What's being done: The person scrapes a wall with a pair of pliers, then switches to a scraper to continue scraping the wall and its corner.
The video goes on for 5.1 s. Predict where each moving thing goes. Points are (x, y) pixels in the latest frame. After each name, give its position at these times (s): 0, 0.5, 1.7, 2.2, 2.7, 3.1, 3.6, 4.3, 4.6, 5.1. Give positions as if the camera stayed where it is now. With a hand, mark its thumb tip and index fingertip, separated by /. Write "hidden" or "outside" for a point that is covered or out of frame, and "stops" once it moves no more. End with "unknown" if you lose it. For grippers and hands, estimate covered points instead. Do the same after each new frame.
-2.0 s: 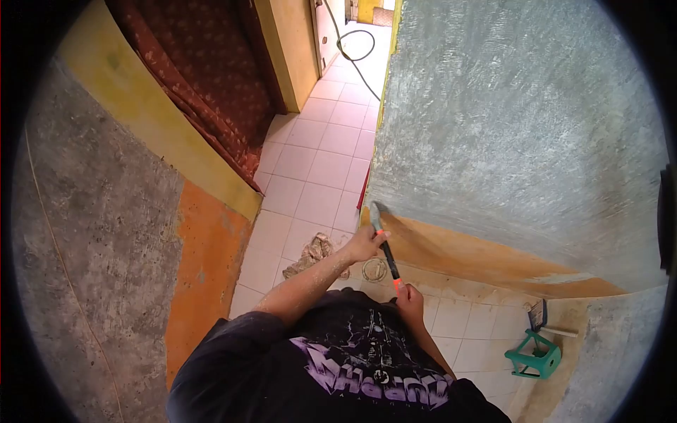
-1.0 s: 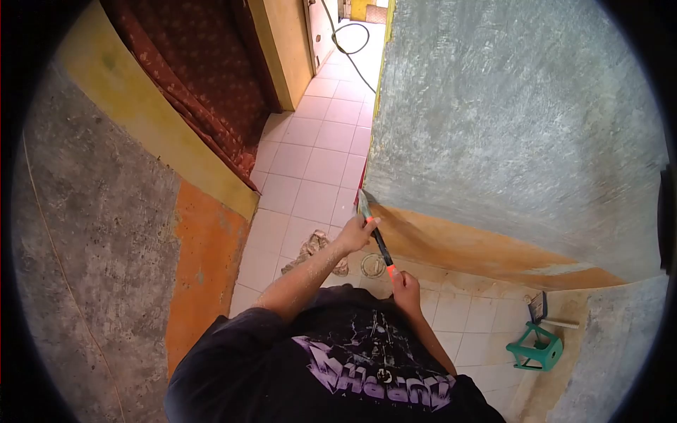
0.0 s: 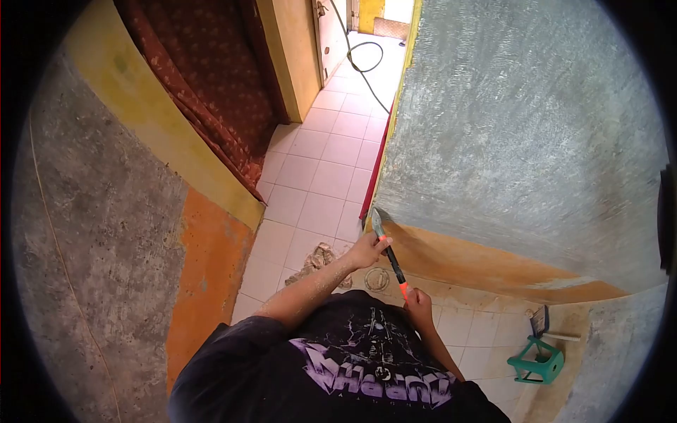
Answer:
left hand: (393, 240)/(386, 248) (388, 235)/(383, 242) (396, 233)/(395, 243) (390, 223)/(390, 233) (391, 225)/(390, 235) (391, 224)/(391, 235) (394, 223)/(391, 232) (395, 223)/(392, 242) (394, 224)/(395, 233) (388, 214)/(391, 225)
right hand: (409, 289)/(408, 302) (404, 287)/(406, 300) (390, 284)/(386, 300) (383, 277)/(377, 290) (383, 278)/(378, 292) (384, 279)/(379, 294) (385, 276)/(379, 290) (387, 276)/(380, 291) (387, 278)/(383, 291) (389, 272)/(386, 284)

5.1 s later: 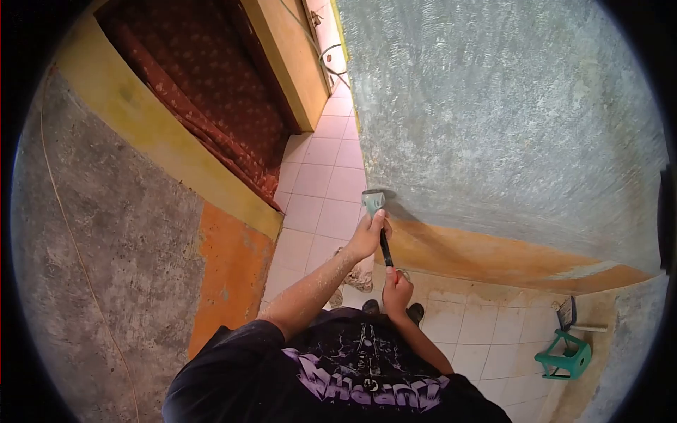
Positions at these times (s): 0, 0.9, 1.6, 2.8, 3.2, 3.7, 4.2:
right hand: (391, 269)/(391, 281) (393, 275)/(391, 288) (402, 281)/(400, 290) (394, 281)/(392, 285) stops

